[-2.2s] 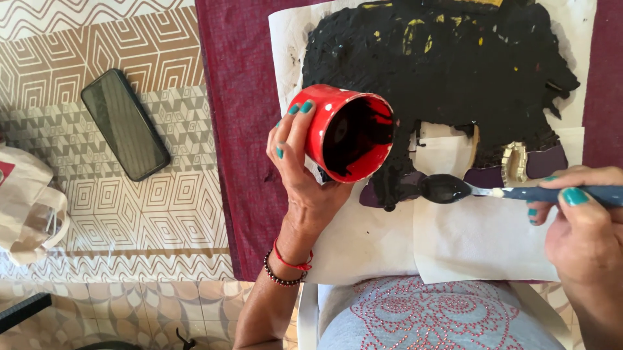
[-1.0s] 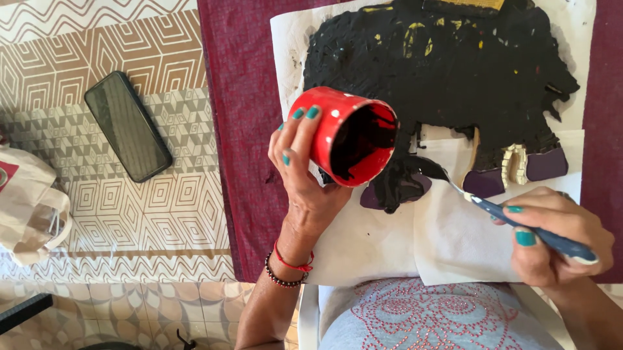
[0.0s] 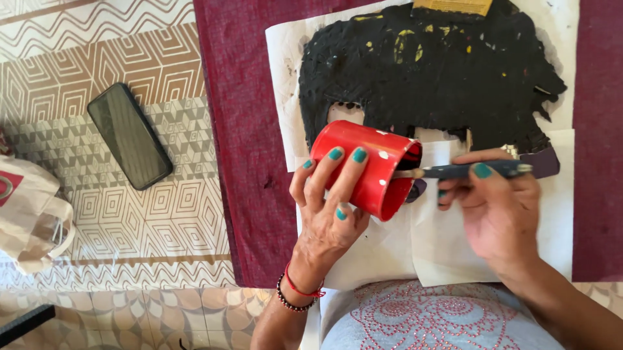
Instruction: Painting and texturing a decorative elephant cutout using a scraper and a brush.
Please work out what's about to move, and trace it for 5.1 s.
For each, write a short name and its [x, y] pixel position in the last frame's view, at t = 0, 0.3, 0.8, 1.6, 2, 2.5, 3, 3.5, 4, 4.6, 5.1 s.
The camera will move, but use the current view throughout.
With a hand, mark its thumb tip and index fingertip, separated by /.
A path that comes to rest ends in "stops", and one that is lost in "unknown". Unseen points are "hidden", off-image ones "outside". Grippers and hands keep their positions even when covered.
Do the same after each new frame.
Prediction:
red polka-dot cup: [367, 169] [334, 164] [314, 163] [315, 162] [316, 162] [315, 162] [308, 162] [295, 160] [268, 169] [377, 144] [460, 129]
blue-handled spoon: [443, 172] [485, 170] [492, 170] [501, 160] [507, 180] [492, 166] [478, 145] [460, 121] [416, 147] [478, 129] [532, 133]
left hand: [360, 194]/[347, 201] [353, 184]/[316, 160] [335, 164]/[272, 160] [329, 163]/[252, 193] [346, 159]/[257, 180] [330, 164]/[253, 195] [330, 163]/[244, 193] [316, 165]/[229, 192] [305, 174]/[199, 195] [367, 165]/[371, 155] [457, 154]/[476, 144]
right hand: [476, 171]/[459, 162] [533, 173]/[519, 162] [529, 168]/[515, 164] [536, 164]/[526, 158] [548, 181]/[537, 175] [525, 166]/[511, 162] [506, 145]/[495, 139] [489, 128]/[484, 117] [454, 148]/[443, 135] [499, 129]/[484, 115] [574, 124]/[554, 121]

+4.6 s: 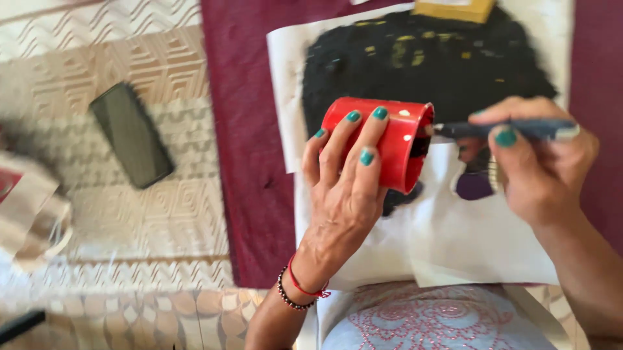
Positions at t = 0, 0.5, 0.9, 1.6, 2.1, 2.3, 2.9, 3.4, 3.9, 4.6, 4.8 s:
red polka-dot cup: [380, 142] [460, 129] [444, 129] [466, 145] [469, 139] [468, 138] [472, 137] [497, 132] [531, 116] [502, 113] [508, 121]
blue-handled spoon: [477, 129] [528, 135] [598, 144] [588, 174] [587, 187] [589, 178] [589, 191] [613, 169] [622, 166] [603, 185] [570, 156]
left hand: [370, 163]/[374, 153] [456, 153]/[475, 143] [423, 153]/[453, 140] [448, 163]/[474, 155] [447, 159]/[477, 150] [453, 161]/[475, 149] [447, 159]/[482, 150] [479, 161]/[521, 149] [531, 153]/[581, 140] [477, 149]/[490, 66] [491, 152]/[455, 66]
right hand: [497, 130]/[482, 116] [568, 127]/[549, 124] outside outside/[616, 171] outside/[613, 186] outside outside/[619, 195] outside outside outside [586, 171]/[593, 154]

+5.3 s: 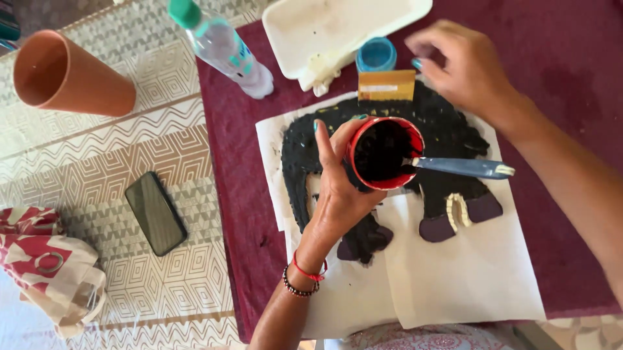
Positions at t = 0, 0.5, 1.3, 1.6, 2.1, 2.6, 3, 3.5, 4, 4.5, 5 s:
red polka-dot cup: [385, 153] [359, 110] [353, 126] [354, 124] [361, 117] [365, 116] [369, 115] [369, 116] [366, 117] [347, 134] [346, 136]
blue-handled spoon: [443, 165] [417, 115] [410, 138] [411, 133] [422, 120] [430, 121] [433, 123] [434, 124] [427, 129] [339, 194] [361, 191]
small blue jar: [376, 56] [372, 58] [385, 50] [391, 36] [375, 48] [368, 51] [365, 50] [357, 61] [365, 45] [407, 50] [397, 53]
gold plastic card: [386, 87] [384, 85] [380, 83] [371, 91] stops
left hand: [404, 177]/[319, 124] [375, 139]/[300, 75] [376, 149]/[293, 91] [374, 146]/[292, 89] [380, 150]/[300, 81] [374, 150]/[301, 80] [375, 150]/[305, 78] [374, 151]/[306, 77] [385, 148]/[303, 80] [373, 160]/[271, 122] [369, 154]/[306, 122]
right hand: [428, 58]/[413, 48] [360, 78]/[370, 35] [377, 66]/[400, 29] [383, 50]/[397, 14] [379, 87]/[371, 15] [377, 91]/[360, 18] [377, 86]/[353, 17] [377, 101]/[349, 28] [376, 72]/[372, 8] [406, 65]/[417, 27] [392, 195]/[372, 151]

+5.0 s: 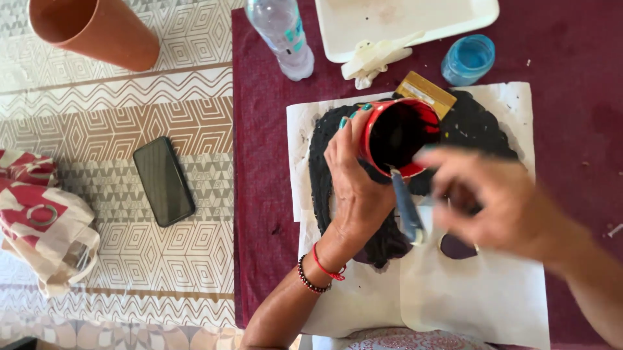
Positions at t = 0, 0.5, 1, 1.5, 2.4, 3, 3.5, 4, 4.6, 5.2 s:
red polka-dot cup: [398, 137] [395, 160] [397, 165] [394, 164] [400, 167] [397, 164] [400, 163] [398, 166] [394, 173] [388, 172]
blue-handled spoon: [403, 197] [454, 190] [453, 205] [430, 218] [424, 217] [432, 218] [429, 209] [428, 207] [423, 211] [454, 187]
left hand: [415, 161]/[359, 115] [414, 184]/[338, 153] [408, 182]/[334, 160] [407, 183]/[330, 160] [409, 185]/[338, 166] [403, 186]/[343, 163] [400, 184]/[360, 161] [396, 182]/[374, 152] [402, 183]/[374, 167] [399, 185]/[370, 172]
right hand: [434, 207]/[425, 158] [454, 209]/[445, 176] [464, 222]/[444, 200] [446, 250]/[421, 215] [436, 242]/[420, 212] [458, 260]/[447, 236] [437, 259]/[426, 234] [435, 221]/[423, 200] [429, 237]/[417, 207] [478, 190]/[456, 179]

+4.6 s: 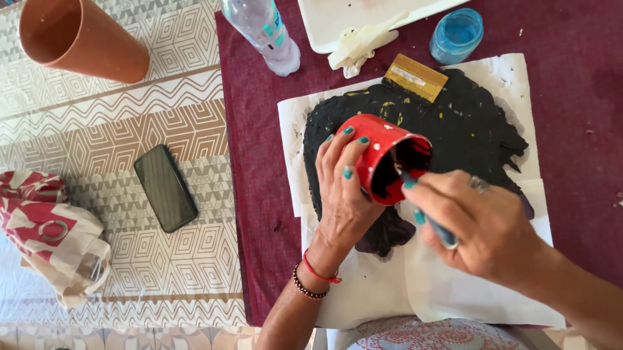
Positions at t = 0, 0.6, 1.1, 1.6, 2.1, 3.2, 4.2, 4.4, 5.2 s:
red polka-dot cup: [384, 158] [378, 158] [384, 161] [398, 160] [408, 160] [419, 165] [413, 169] stops
blue-handled spoon: [415, 194] [448, 167] [418, 198] [464, 162] [512, 171] [576, 199] [571, 222] [566, 223] [557, 218]
left hand: [394, 168]/[363, 154] [392, 171]/[359, 159] [400, 174]/[367, 141] [388, 173]/[383, 166] [410, 170]/[397, 136] [432, 188]/[402, 140] [418, 184]/[389, 149] [419, 180]/[389, 145] [414, 181]/[385, 150]
right hand: [422, 220]/[408, 191] [472, 168]/[450, 159] [433, 215]/[410, 190] [493, 164]/[471, 152] [558, 180]/[532, 162] [620, 218]/[598, 200] [614, 235]/[592, 220] [611, 235]/[590, 221] [602, 229]/[579, 216]

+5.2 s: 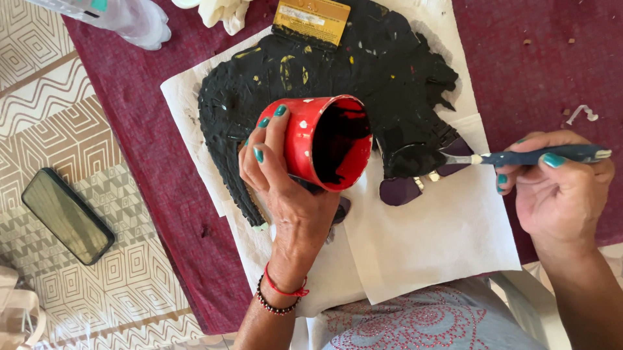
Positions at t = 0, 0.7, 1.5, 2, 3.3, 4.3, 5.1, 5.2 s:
red polka-dot cup: [318, 141] [320, 144] [392, 124] [376, 129] [367, 128] stops
blue-handled spoon: [498, 158] [522, 128] [547, 157] [535, 203] [526, 188] [520, 201] [503, 228] [504, 236]
left hand: [330, 153]/[274, 127] [343, 160]/[281, 119] [383, 130]/[398, 118] [355, 136]/[367, 128] [352, 138]/[355, 126] [352, 137]/[352, 127] [351, 139]/[354, 127] [352, 140]/[358, 129]
right hand: [546, 163]/[521, 152] [578, 138]/[555, 124] [610, 174]/[582, 158] [573, 235]/[554, 211] [563, 208]/[543, 190] [548, 217]/[532, 200] [535, 251]/[521, 225] [531, 263]/[515, 237]

